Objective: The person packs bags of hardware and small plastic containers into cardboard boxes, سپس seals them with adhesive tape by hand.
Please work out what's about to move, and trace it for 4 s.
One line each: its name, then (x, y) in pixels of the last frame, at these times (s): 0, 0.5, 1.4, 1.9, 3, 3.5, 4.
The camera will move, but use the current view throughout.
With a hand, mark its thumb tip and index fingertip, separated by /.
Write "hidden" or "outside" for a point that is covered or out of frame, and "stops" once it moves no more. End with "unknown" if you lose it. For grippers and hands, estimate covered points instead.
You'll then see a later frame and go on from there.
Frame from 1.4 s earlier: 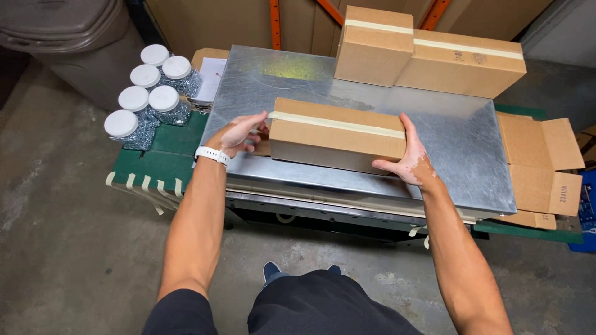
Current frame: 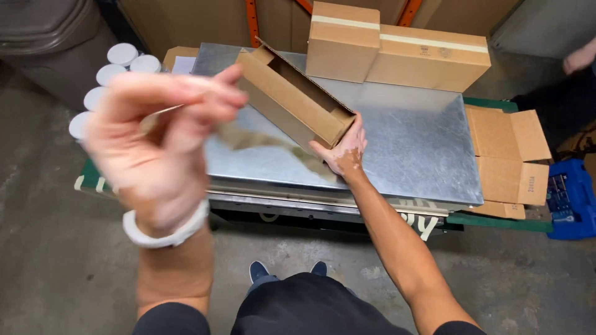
long cardboard box: (294, 97) (291, 96) (302, 118) (291, 103) (325, 118) (320, 168) (504, 142)
strip of masking tape: hidden (149, 263) (162, 207) (170, 197) (170, 197) (170, 197) hidden
left hand: (215, 104)/(207, 103) (149, 215)/(154, 210) (187, 189)/(186, 191) (186, 185)/(171, 171) (250, 143)/(269, 98) (270, 195)/(279, 170) (242, 138)/(237, 113)
right hand: (313, 144)/(357, 112) (303, 140)/(351, 111) (293, 140)/(335, 127) (298, 144)/(353, 126) (397, 149)/(408, 117) (389, 165)/(393, 179) (518, 206)/(520, 205)

